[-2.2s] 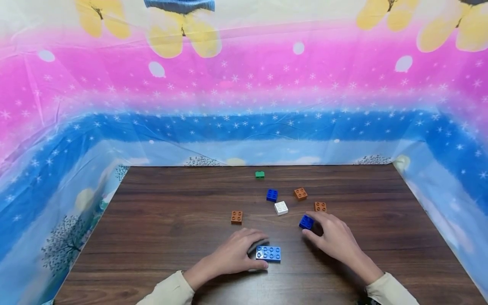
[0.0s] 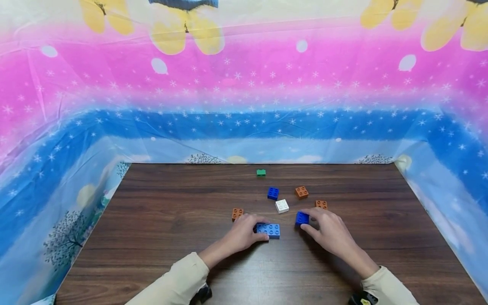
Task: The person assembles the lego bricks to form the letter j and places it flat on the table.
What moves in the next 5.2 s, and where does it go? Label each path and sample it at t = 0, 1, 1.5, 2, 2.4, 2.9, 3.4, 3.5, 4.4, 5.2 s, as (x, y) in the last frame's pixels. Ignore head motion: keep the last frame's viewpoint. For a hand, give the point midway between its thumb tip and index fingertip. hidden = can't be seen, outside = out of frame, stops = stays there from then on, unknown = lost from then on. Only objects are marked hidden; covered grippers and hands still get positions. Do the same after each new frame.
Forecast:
dark blue 2x2 lego brick: (303, 219) (284, 221) (281, 224) stops
left hand: (264, 226) (264, 222) (264, 222) (265, 223) (264, 223) (265, 223) (265, 223) (265, 223) (265, 223) (253, 214)
right hand: (294, 215) (276, 217) (272, 220) (272, 221) (272, 221) (272, 221) (271, 221) stops

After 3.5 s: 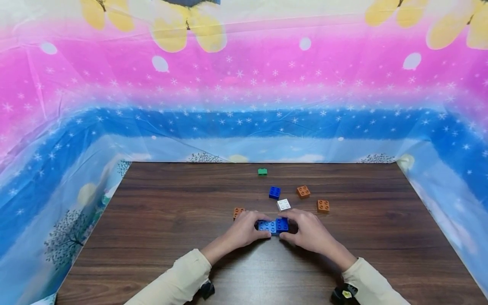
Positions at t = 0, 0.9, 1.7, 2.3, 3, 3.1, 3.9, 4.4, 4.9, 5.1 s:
orange 2x2 lego brick: (239, 212) (239, 212) (239, 212) (239, 212) (239, 214) (239, 214) (240, 211) (244, 210) (250, 217) (253, 220)
left hand: (267, 222) (267, 222) (254, 214) (242, 211) (238, 212) (238, 212) (237, 209) (242, 207) (248, 215) (251, 218)

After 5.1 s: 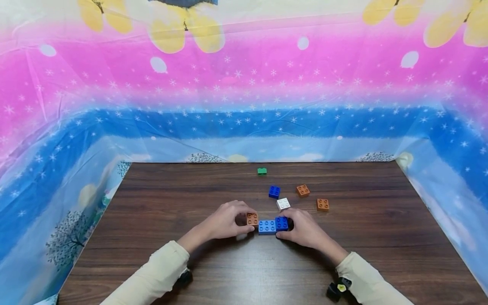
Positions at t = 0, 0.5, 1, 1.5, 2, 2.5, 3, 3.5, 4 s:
orange 2x2 lego brick: (252, 219) (255, 223) (257, 222) (258, 223) (257, 223) (258, 223) stops
left hand: (250, 217) (253, 220) (255, 220) (256, 221) (256, 221) (256, 221) (260, 221) (270, 222) (271, 222)
right hand: (270, 222) (270, 222) (270, 223) (270, 223) (270, 223) (270, 223) (269, 223) (278, 221) (298, 207)

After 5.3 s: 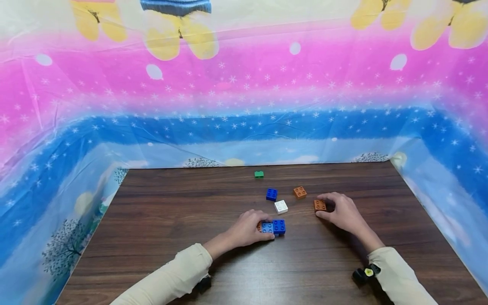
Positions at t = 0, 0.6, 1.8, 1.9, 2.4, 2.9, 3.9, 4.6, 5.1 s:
orange 2x2 lego brick: (319, 205) (319, 205) (300, 199) (297, 200) (288, 211) (283, 217) (280, 223) stops
right hand: (309, 202) (309, 203) (290, 197) (288, 199) (279, 208) (274, 215) (271, 219) stops

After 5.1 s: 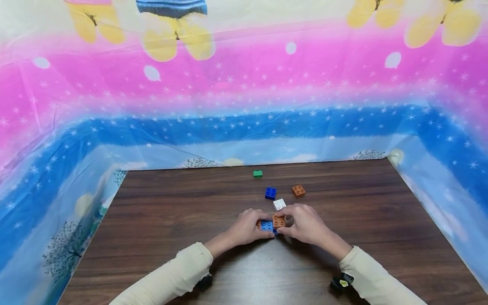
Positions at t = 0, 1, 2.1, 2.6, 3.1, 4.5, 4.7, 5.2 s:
right hand: (271, 220) (271, 213) (276, 200) (273, 203) (272, 203) (275, 198) (274, 199) (271, 204)

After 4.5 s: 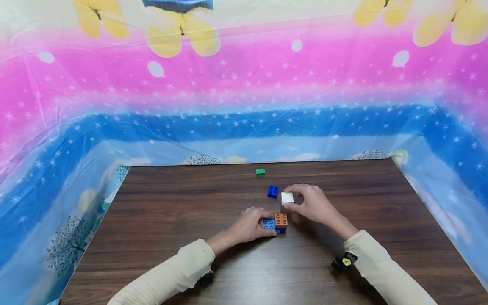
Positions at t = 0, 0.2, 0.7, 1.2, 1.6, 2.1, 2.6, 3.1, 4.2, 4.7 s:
white 2x2 lego brick: (287, 198) (287, 199) (284, 204) (282, 213) stops
right hand: (278, 197) (277, 197) (274, 202) (272, 212) (272, 214) (272, 214) (272, 215) (273, 216) (278, 195) (285, 189)

